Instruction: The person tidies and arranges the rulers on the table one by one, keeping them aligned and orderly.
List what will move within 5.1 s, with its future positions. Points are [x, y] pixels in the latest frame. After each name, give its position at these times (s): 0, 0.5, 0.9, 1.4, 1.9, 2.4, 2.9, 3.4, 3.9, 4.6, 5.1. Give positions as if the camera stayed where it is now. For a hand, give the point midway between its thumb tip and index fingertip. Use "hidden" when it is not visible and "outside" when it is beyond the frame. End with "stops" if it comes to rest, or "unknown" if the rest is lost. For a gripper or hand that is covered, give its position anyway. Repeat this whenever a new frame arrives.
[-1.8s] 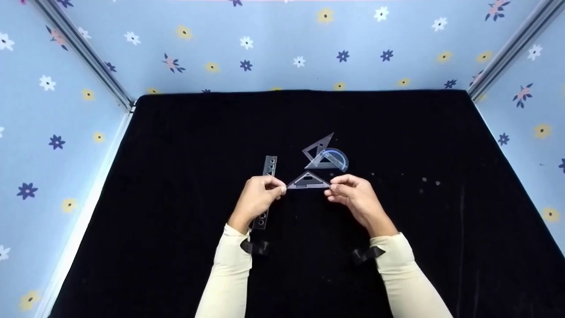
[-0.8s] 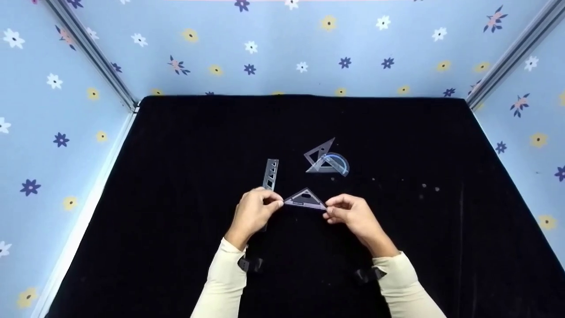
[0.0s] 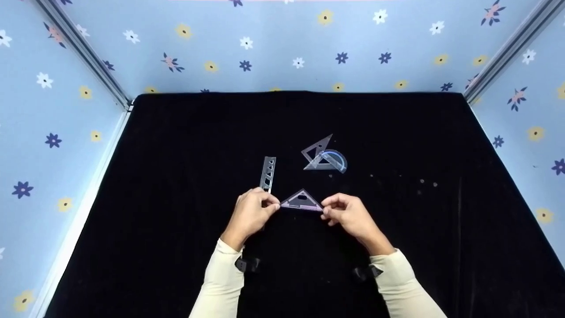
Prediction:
purple transparent set square with oval hole: [302, 201] [299, 208] [298, 211] [297, 213] [295, 213] [294, 214] [292, 215] [291, 216] stops
left hand: [272, 202] [270, 208] [267, 214] [266, 216] [265, 216] [265, 219] [265, 219] [266, 218] [265, 218] [265, 208] [265, 210]
right hand: [316, 204] [314, 208] [311, 212] [309, 213] [309, 214] [308, 217] [307, 218] stops

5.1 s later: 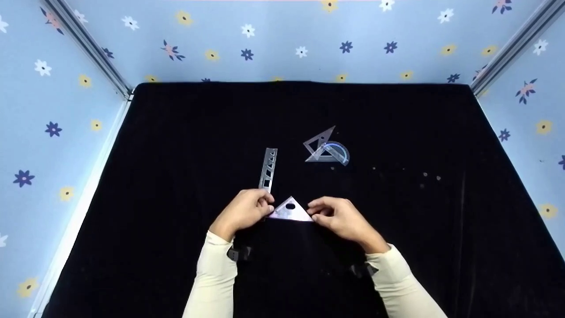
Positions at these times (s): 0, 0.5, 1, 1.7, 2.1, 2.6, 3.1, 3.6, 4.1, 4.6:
left hand: [266, 201] [263, 197] [262, 196] [268, 187] [279, 183] [293, 180] [297, 177] [301, 172] [310, 167] [312, 171]
right hand: [304, 208] [304, 206] [308, 204] [314, 194] [324, 185] [330, 174] [330, 164] [335, 160] stops

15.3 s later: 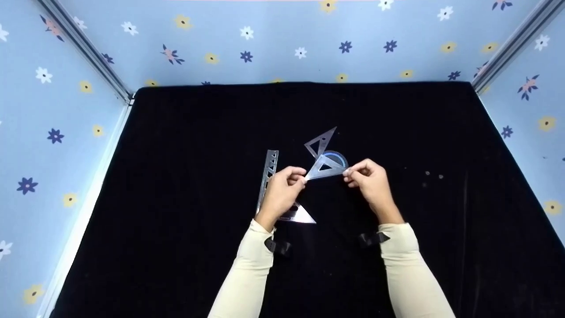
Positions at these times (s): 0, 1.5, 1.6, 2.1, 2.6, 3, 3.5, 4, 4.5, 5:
blue-gray transparent set square with triangular cutout: [325, 168] [334, 177] [336, 178] [339, 185] [340, 187] [341, 190] [342, 194] [344, 199] stops
left hand: [299, 173] [309, 179] [308, 180] [312, 188] [314, 189] [316, 193] [317, 197] [320, 202] [316, 205] [318, 207]
right hand: [342, 168] [353, 181] [353, 182] [357, 188] [355, 188] [356, 191] [357, 196] [358, 199] stops

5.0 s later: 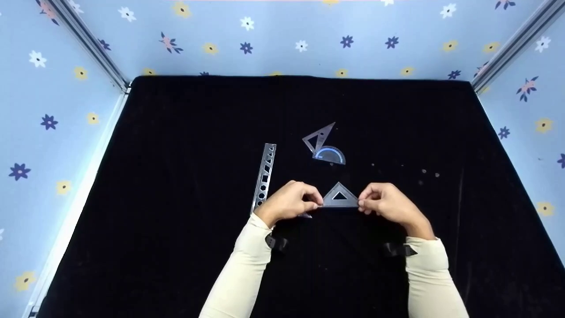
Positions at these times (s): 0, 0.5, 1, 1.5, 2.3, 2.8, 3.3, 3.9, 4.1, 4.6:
blue-gray transparent set square with triangular cutout: [339, 197] [339, 200] [338, 200] [336, 202] stops

